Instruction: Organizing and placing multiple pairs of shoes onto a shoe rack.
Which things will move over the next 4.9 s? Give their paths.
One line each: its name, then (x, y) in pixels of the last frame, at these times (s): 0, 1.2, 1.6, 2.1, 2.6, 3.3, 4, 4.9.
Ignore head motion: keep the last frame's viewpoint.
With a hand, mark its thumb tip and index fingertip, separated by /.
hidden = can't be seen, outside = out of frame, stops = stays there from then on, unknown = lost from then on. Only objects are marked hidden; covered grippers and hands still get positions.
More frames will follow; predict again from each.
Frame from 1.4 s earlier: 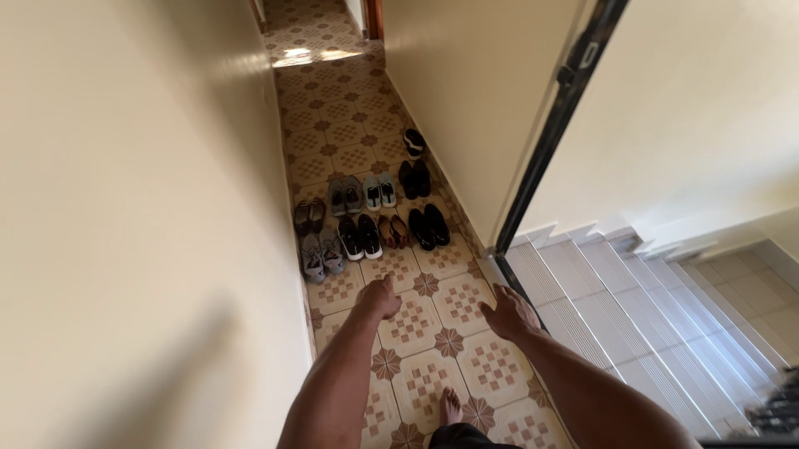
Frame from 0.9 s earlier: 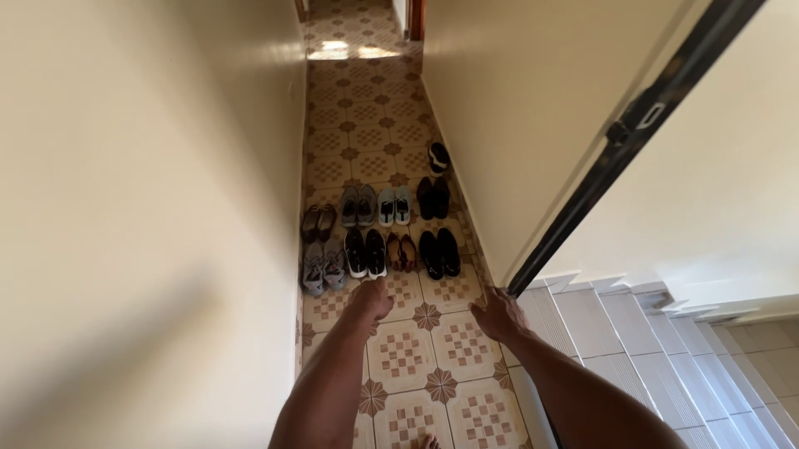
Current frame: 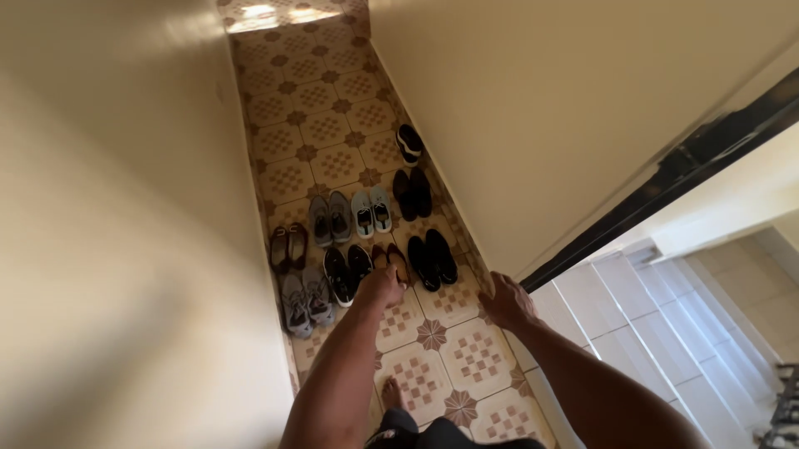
black slip-on loafer: (441, 256) (441, 256) (441, 256) (441, 256) (441, 256) (460, 243) (464, 264) (462, 258)
left hand: (400, 296)/(389, 269) (414, 225)/(405, 220) (419, 225)/(412, 220) (420, 232)/(413, 226) (434, 227)/(426, 220) (435, 226)/(426, 217) (439, 215)/(427, 207) (416, 207)/(408, 212)
right hand: (478, 298)/(493, 275) (458, 227)/(469, 215) (457, 228)/(468, 222) (465, 234)/(476, 224) (465, 232)/(478, 234) (477, 247)/(476, 249) (505, 252)/(500, 250) (519, 234)/(515, 241)

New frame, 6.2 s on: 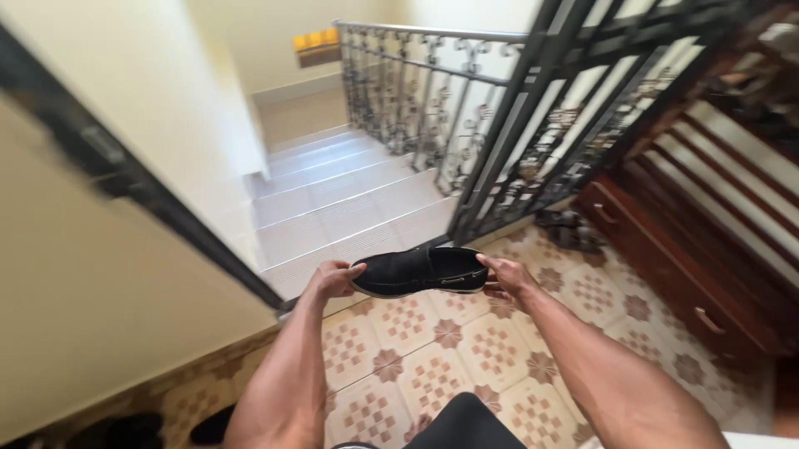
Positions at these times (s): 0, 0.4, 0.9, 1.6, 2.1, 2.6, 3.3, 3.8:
black slip-on loafer: (419, 271) (475, 232) (527, 208) (561, 160) (607, 143) (629, 128) (643, 110) (643, 102)
left hand: (362, 262)/(356, 271) (413, 223)/(406, 236) (470, 199)/(463, 206) (509, 167)/(505, 172) (540, 165)/(538, 164) (563, 155)/(560, 153) (578, 144)/(576, 141) (585, 138)/(576, 135)
right hand: (478, 252)/(475, 263) (528, 226)/(524, 239) (583, 218)/(580, 229) (605, 181)/(617, 191) (643, 157)/(653, 167) (659, 136)/(668, 141) (669, 117)/(677, 122) (662, 102)/(665, 107)

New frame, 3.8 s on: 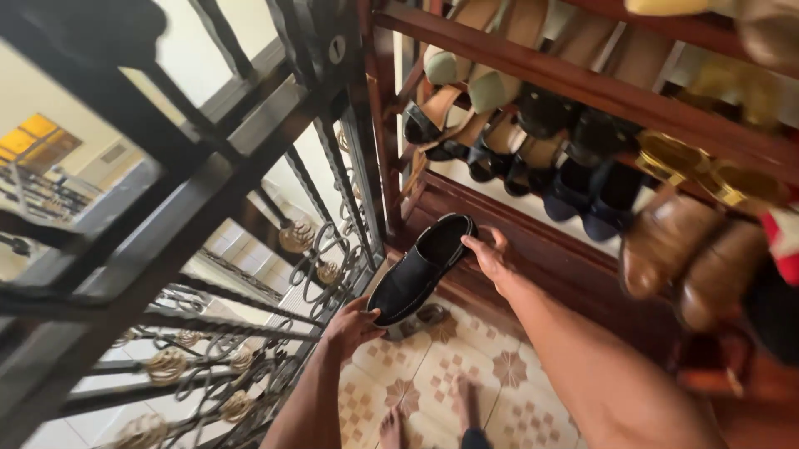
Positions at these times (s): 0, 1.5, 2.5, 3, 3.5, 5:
black slip-on loafer: (419, 269) (412, 151) (441, 159) stops
left hand: (375, 310)/(370, 294) (397, 174)/(388, 167) (403, 210)/(386, 213) (402, 259)/(389, 258) (403, 291)/(387, 296) outside
right hand: (463, 235)/(475, 228) (427, 150)/(439, 134) (458, 221)/(464, 186) (487, 251)/(483, 222) (513, 263)/(509, 229) outside/(113, 400)

